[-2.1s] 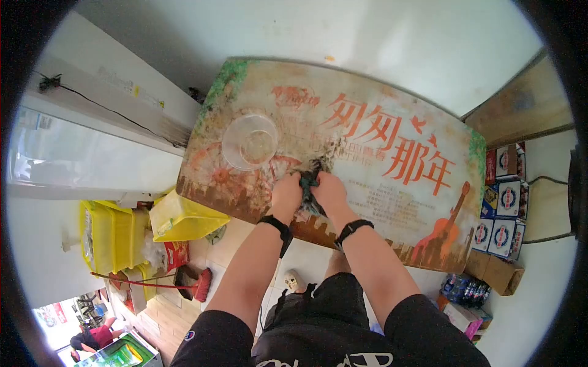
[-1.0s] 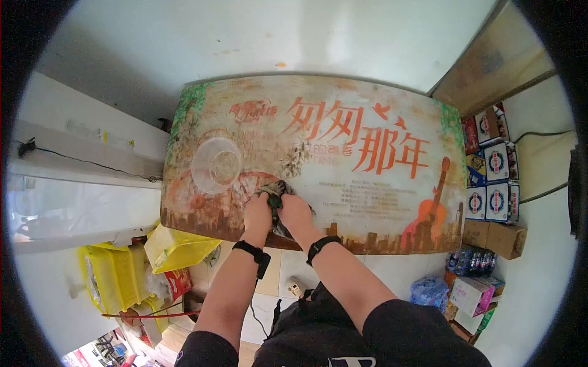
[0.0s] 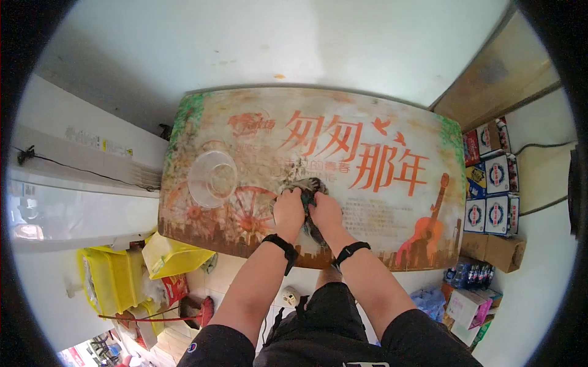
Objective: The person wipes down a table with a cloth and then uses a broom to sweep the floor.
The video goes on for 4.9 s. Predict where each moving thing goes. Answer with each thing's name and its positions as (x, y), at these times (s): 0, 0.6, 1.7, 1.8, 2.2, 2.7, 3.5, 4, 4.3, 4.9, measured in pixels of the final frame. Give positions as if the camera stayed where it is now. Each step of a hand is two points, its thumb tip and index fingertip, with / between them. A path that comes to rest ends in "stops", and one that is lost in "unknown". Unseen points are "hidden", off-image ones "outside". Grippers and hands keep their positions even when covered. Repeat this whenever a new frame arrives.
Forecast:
dark green and grey cleaning cloth: (307, 197) (330, 254) (293, 253) (295, 254) (294, 237) (286, 202) (282, 228) (273, 203) (283, 240) (282, 228)
left hand: (295, 202)/(295, 196) (321, 258)/(321, 254) (282, 259)/(282, 253) (285, 261)/(285, 255) (284, 241)/(284, 235) (274, 209)/(275, 206) (268, 236)/(269, 234) (261, 212)/(261, 209) (272, 250)/(271, 246) (267, 241)/(266, 236)
right hand: (310, 205)/(317, 201) (335, 262)/(343, 255) (300, 265)/(304, 252) (302, 266)/(305, 254) (298, 246)/(303, 237) (292, 211)/(297, 203) (287, 246)/(283, 232) (281, 216)/(275, 204) (293, 256)/(288, 244) (285, 246)/(279, 232)

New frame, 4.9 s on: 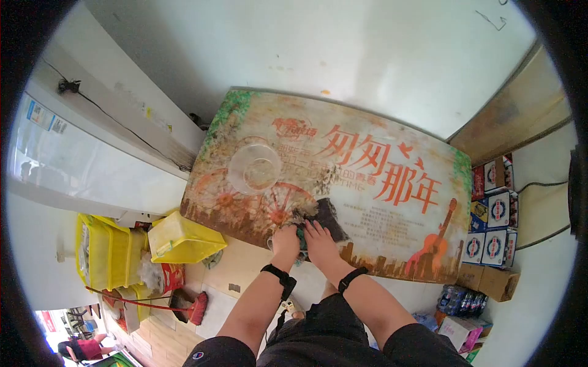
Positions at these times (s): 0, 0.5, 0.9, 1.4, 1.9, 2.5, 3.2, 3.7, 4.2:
dark green and grey cleaning cloth: (310, 226) (328, 223) (351, 230) (355, 195) (370, 192) (369, 193) (380, 185) (381, 169) (383, 171)
left hand: (293, 237)/(293, 232) (313, 237)/(312, 231) (330, 248)/(345, 234) (349, 221)/(353, 202) (359, 221)/(365, 202) (366, 222)/(363, 194) (374, 207)/(370, 191) (382, 185)/(377, 176) (378, 188)/(374, 179)
right hand: (311, 243)/(306, 229) (342, 227)/(339, 218) (363, 228)/(374, 215) (366, 185)/(366, 169) (387, 188)/(381, 173) (383, 180)/(377, 167) (401, 187)/(394, 174) (390, 167)/(383, 156) (432, 152)/(431, 148)

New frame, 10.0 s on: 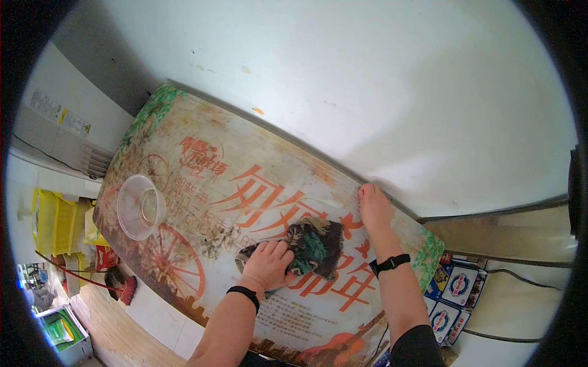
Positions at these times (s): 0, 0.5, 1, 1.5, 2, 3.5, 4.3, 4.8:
dark green and grey cleaning cloth: (303, 250) (302, 250) (303, 251) (302, 251) (303, 251) (290, 259) stops
small thin scrap of litter: hidden hidden hidden hidden hidden (294, 279) outside (101, 348)
left hand: (290, 274)/(288, 257) (290, 272)/(287, 256) (290, 272)/(288, 257) (290, 272)/(288, 257) (291, 272)/(288, 255) (277, 280)/(278, 269) outside (102, 351)/(102, 346)
right hand: (362, 192)/(365, 191) (362, 189)/(366, 186) (362, 188)/(365, 188) (366, 185)/(368, 185) (376, 188)/(377, 188) (297, 286)/(299, 283) outside outside

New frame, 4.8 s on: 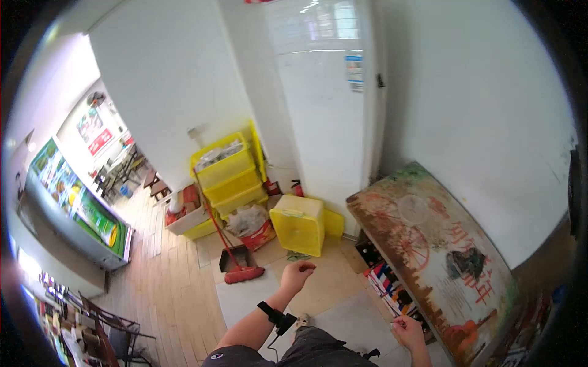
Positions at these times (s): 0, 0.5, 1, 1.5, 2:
small thin scrap of litter: (314, 267) (222, 245) (221, 217) hidden hidden
left hand: (312, 270)/(313, 267) (221, 245)/(220, 245) (218, 217)/(220, 218) (232, 214)/(232, 216) (236, 215)/(237, 217)
right hand: (394, 326)/(396, 323) (354, 343)/(357, 343) (334, 299)/(337, 301) (330, 285)/(331, 289) (320, 291)/(321, 293)

